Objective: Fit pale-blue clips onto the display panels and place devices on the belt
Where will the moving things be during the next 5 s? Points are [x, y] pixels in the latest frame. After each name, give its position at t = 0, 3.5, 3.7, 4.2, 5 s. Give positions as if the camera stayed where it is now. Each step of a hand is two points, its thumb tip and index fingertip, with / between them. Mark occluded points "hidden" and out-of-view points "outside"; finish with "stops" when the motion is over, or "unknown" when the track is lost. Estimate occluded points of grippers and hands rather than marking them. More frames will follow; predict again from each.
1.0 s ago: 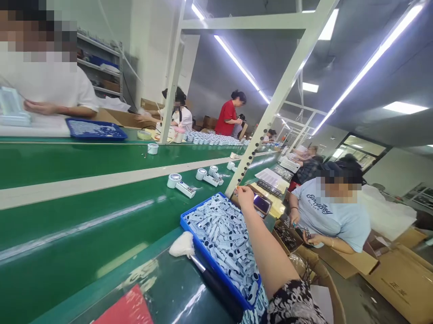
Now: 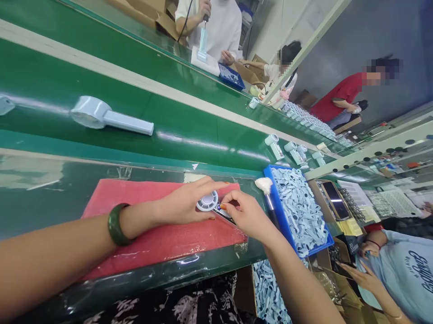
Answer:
pale-blue handheld fan: [216, 207] hidden [216, 208] [220, 211] [218, 224]
pale-blue clip: hidden hidden hidden [242, 208] [225, 220]
right hand: [223, 205]/[223, 209] [307, 196]/[306, 193] [302, 197]/[299, 191] [251, 210]/[246, 200] [220, 231]/[221, 212]

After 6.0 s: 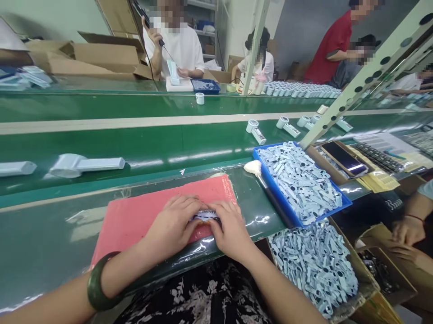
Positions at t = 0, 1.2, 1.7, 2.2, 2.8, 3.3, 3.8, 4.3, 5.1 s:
pale-blue handheld fan: [202, 216] hidden [204, 129] stops
pale-blue handheld fan: [85, 165] hidden hidden [168, 191] [180, 197] [182, 195] [189, 209] [194, 211] [189, 123]
pale-blue clip: hidden hidden [219, 203] [237, 190] [201, 203] [202, 203] [204, 214] [204, 215] hidden
right hand: [211, 220]/[204, 207] [299, 191]/[296, 188] [222, 205]/[218, 201] [244, 187]/[243, 194] [211, 199]/[212, 209] [209, 201]/[213, 208] [206, 221]/[201, 206] [206, 222]/[202, 209] [228, 194]/[224, 189]

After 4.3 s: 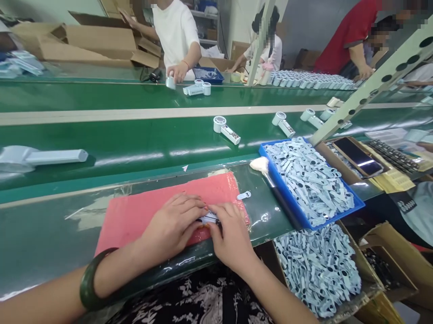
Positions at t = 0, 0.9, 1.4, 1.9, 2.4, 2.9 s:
pale-blue handheld fan: [202, 218] [192, 116] [201, 127] stops
pale-blue handheld fan: [39, 157] [39, 157] [105, 171] [158, 182] [187, 204] [192, 204]
pale-blue clip: [244, 195] [231, 191] [229, 203] [224, 211] [196, 203] [199, 204]
left hand: [201, 218]/[209, 215] [188, 137]/[201, 130] unknown
right hand: [211, 224]/[206, 210] [234, 194]/[230, 190] [237, 208]/[232, 205] [233, 215]/[227, 213] [209, 207]/[206, 207] [207, 202]/[207, 206]

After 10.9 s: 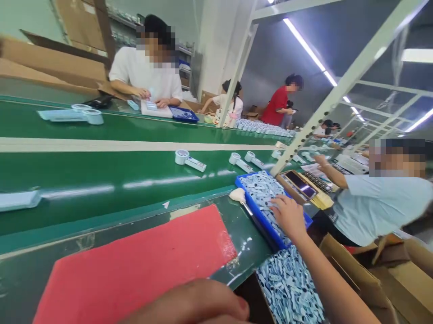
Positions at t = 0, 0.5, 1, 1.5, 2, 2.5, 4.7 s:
pale-blue handheld fan: [18, 201] [18, 201] outside [161, 262] [159, 263] [169, 276] [165, 170]
pale-blue handheld fan: hidden outside outside outside outside outside [113, 245]
pale-blue clip: hidden hidden [194, 253] [176, 252] [171, 260] [176, 271] hidden

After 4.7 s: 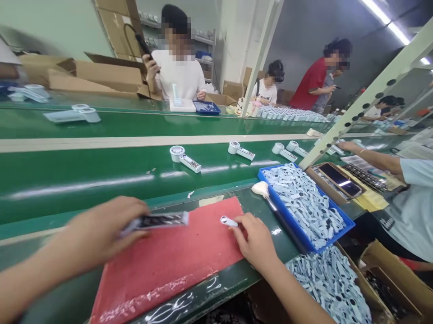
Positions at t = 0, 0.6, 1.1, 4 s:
pale-blue handheld fan: [152, 221] [185, 249] [189, 248] [164, 158]
pale-blue clip: [229, 221] [197, 244] [198, 245] hidden
left hand: [156, 229]/[157, 224] [191, 245]/[194, 247] [193, 245]/[197, 248] unknown
right hand: [233, 225]/[232, 225] [207, 245]/[207, 250] [203, 242]/[208, 249] [227, 235]/[211, 230]

